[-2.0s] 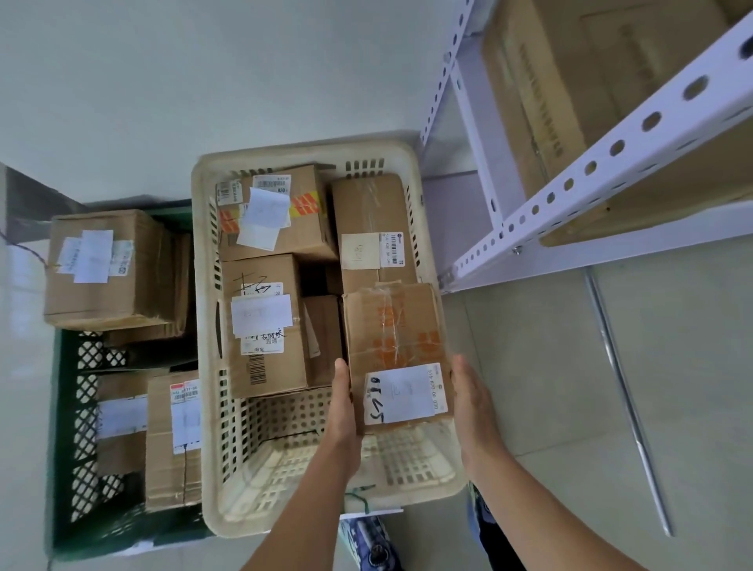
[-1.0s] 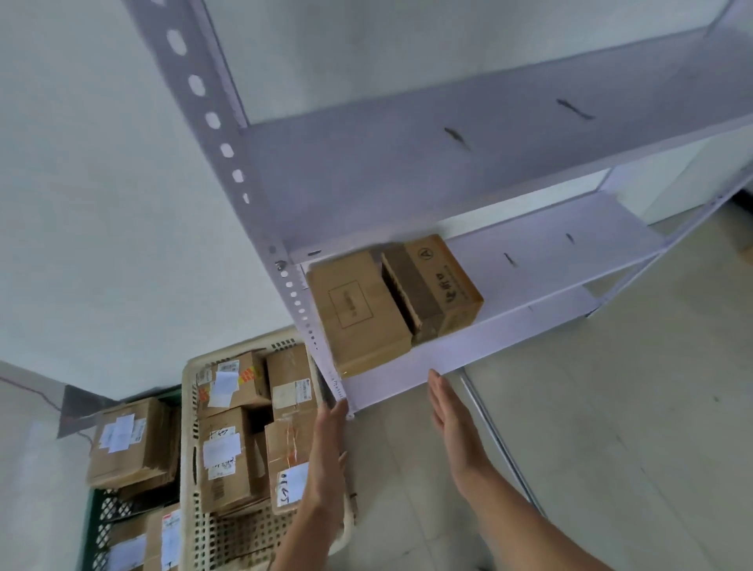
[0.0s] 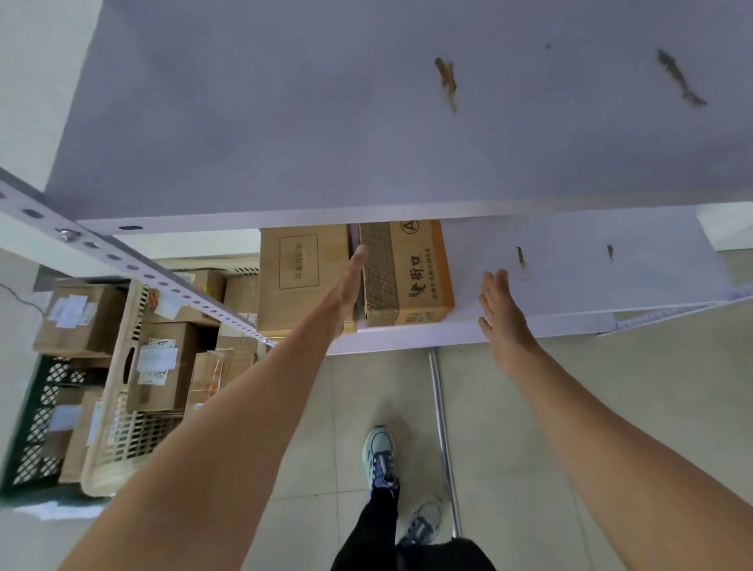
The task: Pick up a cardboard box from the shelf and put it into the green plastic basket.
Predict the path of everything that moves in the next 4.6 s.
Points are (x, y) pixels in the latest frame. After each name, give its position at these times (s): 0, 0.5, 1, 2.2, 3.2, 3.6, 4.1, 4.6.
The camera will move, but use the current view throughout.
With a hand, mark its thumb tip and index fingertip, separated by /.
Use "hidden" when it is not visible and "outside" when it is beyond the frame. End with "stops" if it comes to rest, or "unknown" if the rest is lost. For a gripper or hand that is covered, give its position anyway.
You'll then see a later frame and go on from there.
printed cardboard box with orange and dark stripes: (406, 268) (407, 261) (433, 245) (432, 276) (424, 304) (387, 398) outside outside
left hand: (364, 244)/(362, 252) (364, 228)/(370, 256) (356, 222)/(384, 230) (366, 266)/(393, 273) (349, 304)/(379, 290) (280, 432)/(334, 389) outside outside
right hand: (501, 272)/(486, 275) (457, 242)/(441, 262) (497, 235)/(469, 236) (496, 270)/(456, 280) (496, 302)/(453, 297) (487, 391)/(426, 380) outside/(262, 555) outside

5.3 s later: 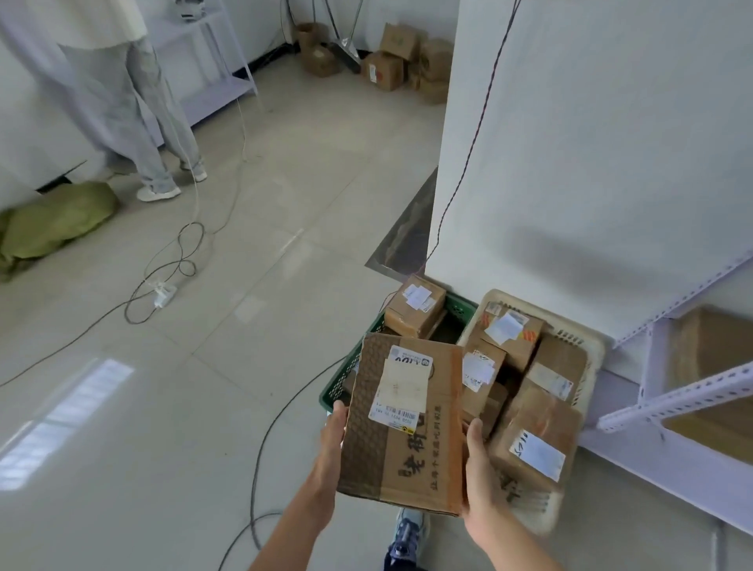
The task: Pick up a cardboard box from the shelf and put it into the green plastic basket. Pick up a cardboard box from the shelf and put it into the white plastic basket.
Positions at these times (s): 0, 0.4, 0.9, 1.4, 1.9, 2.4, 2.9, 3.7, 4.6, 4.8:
printed cardboard box with orange and dark stripes: (404, 421) (368, 390) (383, 387) (395, 391) stops
left hand: (339, 400)/(372, 404) (321, 359)/(345, 373) (352, 353)/(364, 369) (371, 360)/(382, 376) (370, 358)/(381, 373) (420, 326)/(430, 334) (721, 474)/(668, 445) outside outside/(705, 351) (749, 342)/(704, 353)
right hand: (473, 419)/(433, 426) (418, 376)/(399, 384) (417, 382)/(398, 385) (421, 389)/(406, 386) (425, 382)/(415, 383) (528, 380)/(517, 377) outside outside outside outside

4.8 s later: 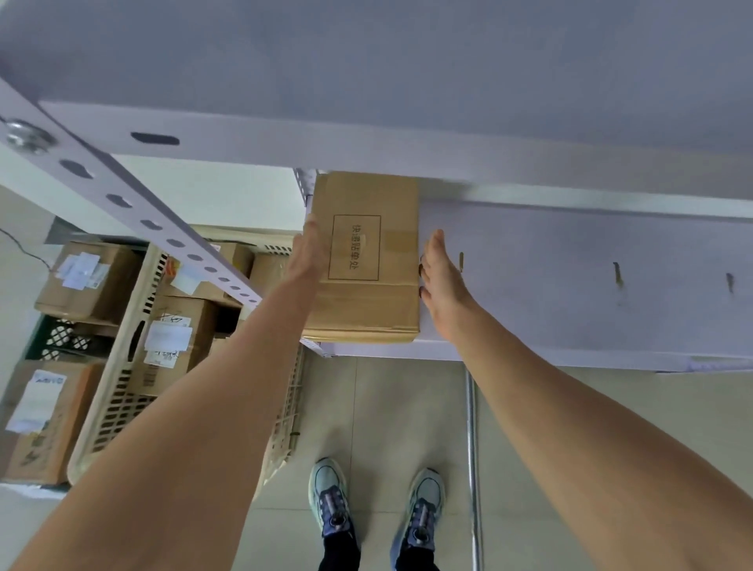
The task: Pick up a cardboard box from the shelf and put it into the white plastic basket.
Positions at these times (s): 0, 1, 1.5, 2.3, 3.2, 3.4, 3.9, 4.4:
plain brown cardboard box with rectangular stamp: (365, 255) (406, 220) (409, 261) (407, 289) (432, 391) (406, 457) (241, 490) (148, 391)
left hand: (311, 211)/(321, 234) (303, 233)/(342, 243) (309, 218)/(357, 228) (340, 269)/(380, 269) (280, 411)/(355, 393) (224, 521)/(301, 493) (32, 564)/(122, 516) outside/(50, 395)
right hand: (434, 229)/(422, 245) (494, 259)/(453, 263) (521, 254)/(459, 248) (481, 289)/(446, 283) (544, 474)/(477, 415) outside/(439, 506) outside/(241, 519) (110, 403)/(165, 390)

